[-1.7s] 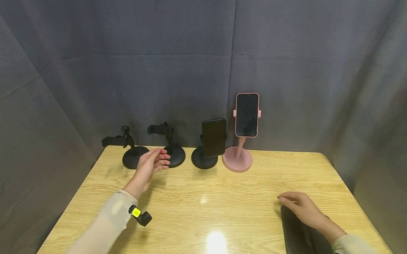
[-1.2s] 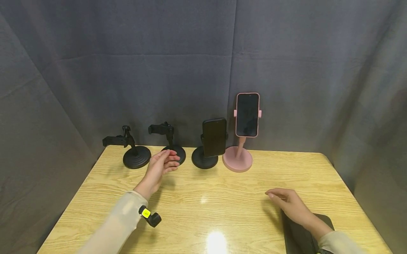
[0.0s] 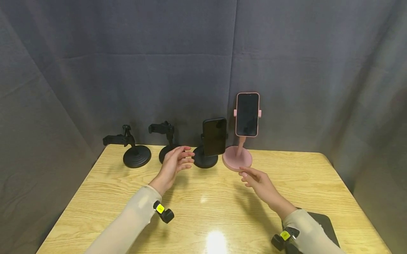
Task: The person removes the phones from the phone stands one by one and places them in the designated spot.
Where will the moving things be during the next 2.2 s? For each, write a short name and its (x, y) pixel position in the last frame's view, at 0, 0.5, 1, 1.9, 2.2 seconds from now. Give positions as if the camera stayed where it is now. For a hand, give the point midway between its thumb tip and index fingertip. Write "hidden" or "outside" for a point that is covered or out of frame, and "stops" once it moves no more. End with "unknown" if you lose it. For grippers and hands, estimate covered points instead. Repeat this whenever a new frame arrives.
left hand: (189, 146) (192, 143) (195, 141) (201, 138) (203, 137)
right hand: (240, 168) (236, 158) (232, 151) (229, 136) (227, 134)

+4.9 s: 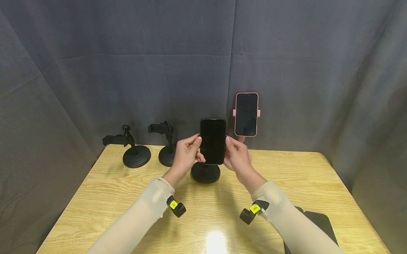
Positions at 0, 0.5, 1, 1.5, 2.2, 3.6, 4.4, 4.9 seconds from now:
black phone stand with round base: (206, 167) (206, 174) (208, 182) (210, 185) (212, 194) (213, 200) stops
glossy black smartphone: (213, 141) (213, 145) (214, 151) (216, 153) (220, 161) (221, 173) (223, 181) (223, 181)
left hand: (202, 134) (202, 138) (204, 143) (205, 146) (208, 153) (211, 166) (214, 174) (214, 174)
right hand: (223, 137) (223, 140) (225, 146) (227, 148) (230, 155) (229, 168) (232, 174) (236, 159)

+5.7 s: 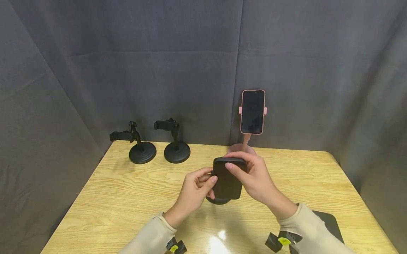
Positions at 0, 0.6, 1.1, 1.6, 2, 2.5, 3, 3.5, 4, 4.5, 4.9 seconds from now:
black phone stand with round base: (219, 200) (220, 201) (219, 202) (220, 201) (220, 201) (219, 200) (220, 200) (221, 199) (221, 197) (222, 195) (222, 193)
glossy black smartphone: (228, 179) (228, 178) (228, 178) (228, 178) (227, 177) (227, 177) (227, 175) (227, 173) (228, 170) (229, 167) (229, 164)
right hand: (225, 161) (225, 161) (225, 157) (224, 157) (223, 157) (223, 156) (223, 154) (224, 151) (224, 148) (226, 145) (226, 141)

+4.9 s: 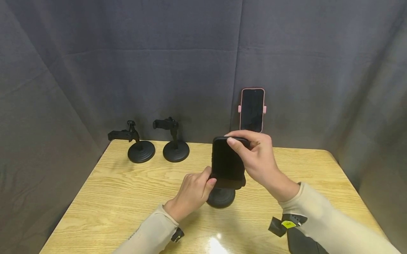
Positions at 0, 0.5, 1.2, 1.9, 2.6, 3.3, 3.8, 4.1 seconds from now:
black phone stand with round base: (221, 192) (222, 191) (223, 188) (224, 188) (224, 185) (223, 180) stops
glossy black smartphone: (229, 163) (230, 161) (250, 146) (268, 160) (278, 172) (281, 180) (281, 185) (279, 186)
left hand: (214, 176) (214, 178) (215, 185) (216, 185) (220, 182) (221, 166) (217, 158) (215, 155)
right hand: (226, 140) (228, 137) (253, 117) (273, 132) (282, 145) (286, 154) (284, 158) (282, 160)

